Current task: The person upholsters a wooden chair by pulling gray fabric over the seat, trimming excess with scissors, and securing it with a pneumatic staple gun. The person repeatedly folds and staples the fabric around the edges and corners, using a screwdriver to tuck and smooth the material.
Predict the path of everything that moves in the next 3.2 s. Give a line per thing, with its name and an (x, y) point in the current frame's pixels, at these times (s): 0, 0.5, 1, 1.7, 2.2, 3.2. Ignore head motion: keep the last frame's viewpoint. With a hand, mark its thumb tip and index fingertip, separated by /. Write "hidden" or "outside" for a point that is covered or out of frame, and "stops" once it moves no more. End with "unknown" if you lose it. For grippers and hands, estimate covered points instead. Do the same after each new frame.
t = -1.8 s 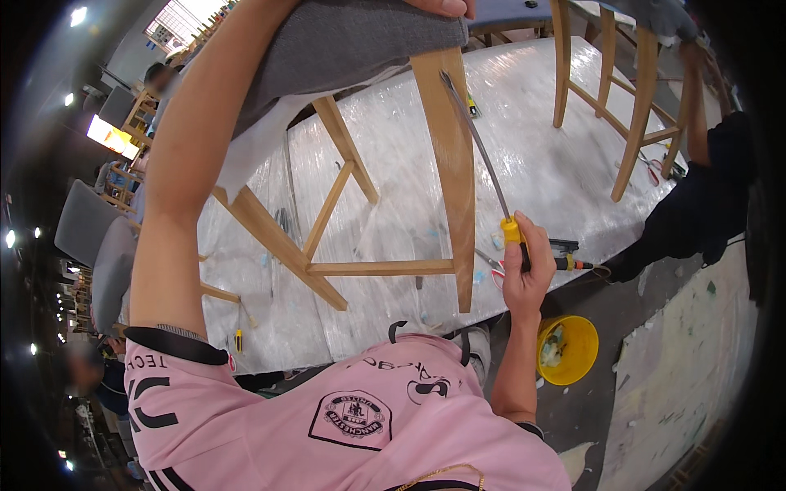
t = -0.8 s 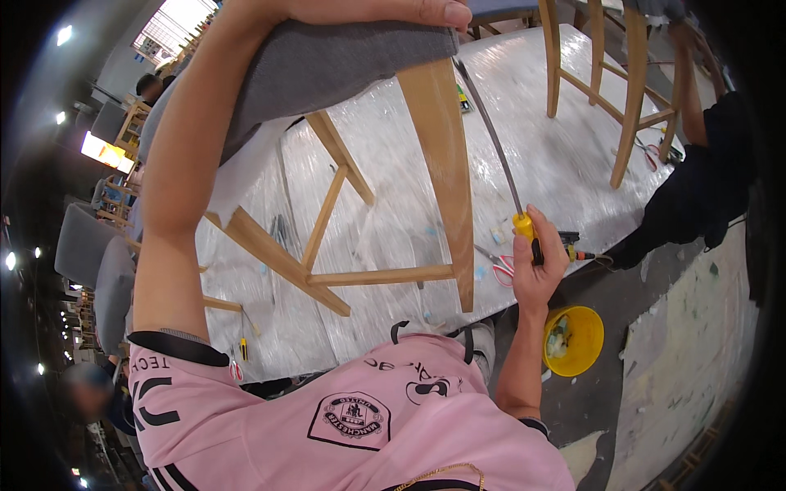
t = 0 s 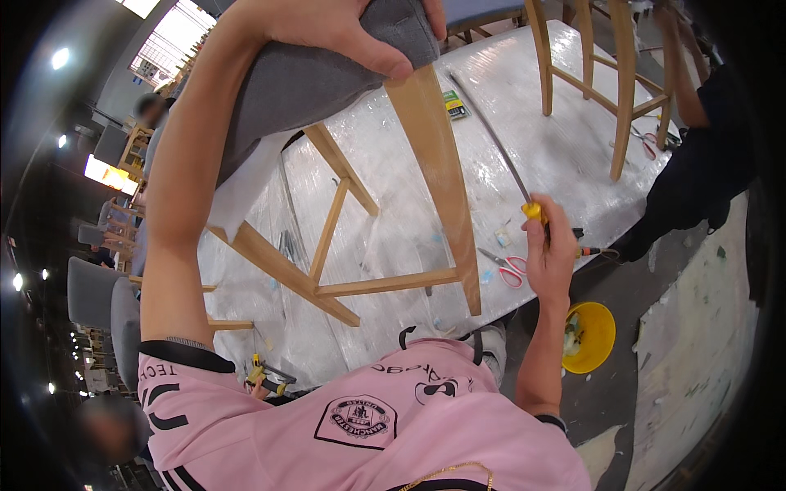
long screwdriver with yellow handle: (517, 179) (507, 161) (517, 107) (513, 131) (514, 171) (463, 137)
left hand: (411, 70)/(436, 30) (434, 24)/(432, 17) (393, 57)/(431, 23) (395, 74)/(437, 28) (402, 64)/(434, 22) (385, 43)/(415, 23)
right hand: (528, 214)/(530, 191) (513, 173)/(511, 153) (515, 118)/(520, 102) (513, 143)/(519, 131) (514, 186)/(518, 178) (468, 149)/(455, 166)

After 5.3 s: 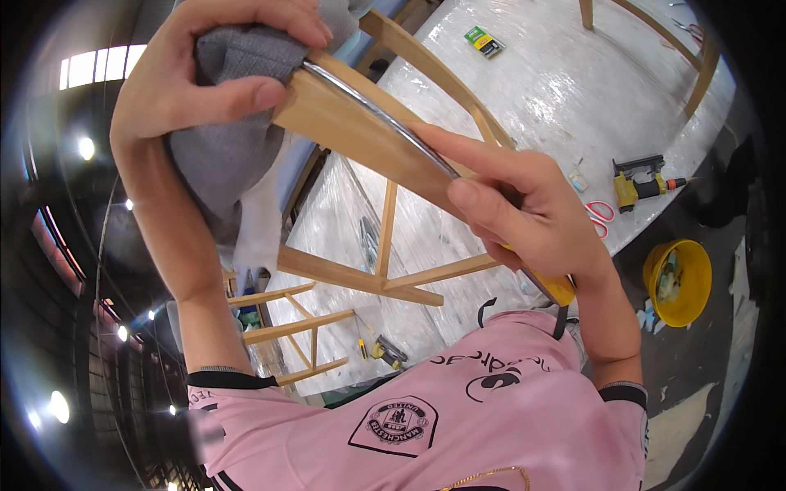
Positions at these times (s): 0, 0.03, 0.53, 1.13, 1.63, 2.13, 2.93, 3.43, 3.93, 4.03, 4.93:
long screwdriver with yellow handle: (448, 172) (446, 171) (455, 155) (426, 149) (432, 164) (452, 166) (468, 205) (453, 178) (449, 190) (447, 182) (470, 164)
left hand: (252, 110)/(299, 43) (252, 109)/(299, 41) (242, 87)/outside (252, 98)/(308, 8) (251, 111)/(306, 27) (257, 118)/outside (255, 123)/(299, 44) (261, 120)/(314, 17) (262, 117)/(305, 49) (264, 119)/(308, 52) (178, 26)/outside
right hand: (461, 198)/(417, 142) (456, 193)/(411, 137) (454, 164)/(414, 114) (416, 145)/(380, 85) (423, 166)/(386, 112) (453, 176)/(412, 131) (473, 219)/(437, 163) (458, 191)/(417, 137) (459, 213)/(421, 157) (451, 199)/(414, 145) (476, 189)/(454, 148)

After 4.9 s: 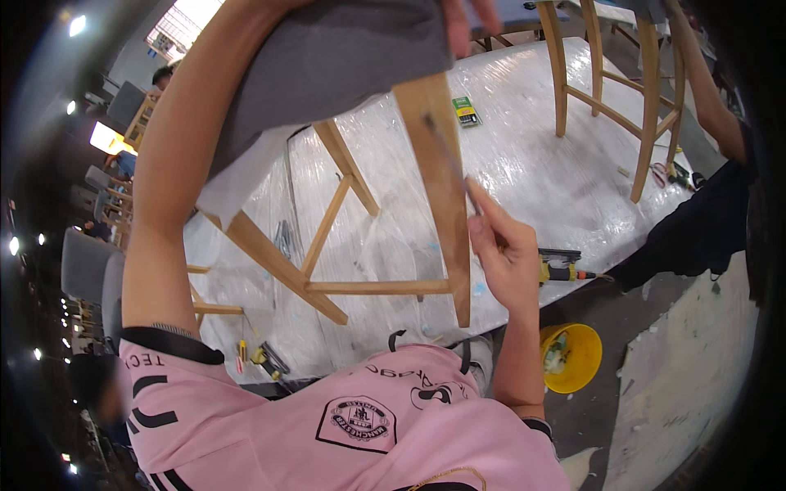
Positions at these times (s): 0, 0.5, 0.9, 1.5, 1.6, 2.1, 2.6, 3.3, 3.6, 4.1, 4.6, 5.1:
long screwdriver with yellow handle: (473, 203) (485, 178) (498, 183) (516, 331) (563, 273) (449, 168) (498, 151) (396, 115) (390, 114) (376, 68) outside (542, 53)
left hand: outside/(487, 35) outside/(510, 25) outside (266, 16)/(256, 20) (264, 7)/(252, 19) outside/(252, 22) outside/(250, 19) outside/(251, 18) outside/(250, 23) outside/(246, 28) (251, 2)/(244, 28) (247, 7)/(247, 25)
right hand: (470, 222)/(465, 186) (481, 194)/(480, 152) (491, 203)/(498, 164) (500, 342)/(529, 320) (520, 317)/(553, 291) (455, 246)/(475, 202) (495, 221)/(506, 177) (411, 170)/(433, 132) (411, 163)/(424, 131) (427, 112)/(433, 61) outside (585, 61)/(561, 32)

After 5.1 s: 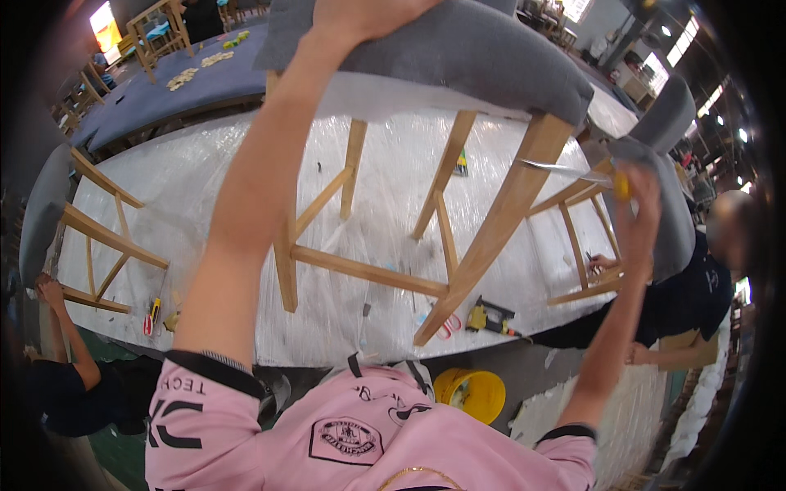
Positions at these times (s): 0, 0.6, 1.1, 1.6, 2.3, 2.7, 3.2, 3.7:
long screwdriver with yellow handle: (596, 179) (433, 278) hidden hidden hidden hidden (470, 272) (470, 272)
left hand: outside outside outside outside (436, 6)/(406, 10) outside outside (426, 36)/outside
right hand: (614, 194)/(613, 171) (435, 287)/(447, 276) (514, 237)/(544, 209) (539, 202)/(565, 190) (452, 139)/(463, 135) (462, 129)/(472, 126) (498, 307)/(496, 318) (479, 320)/(469, 326)

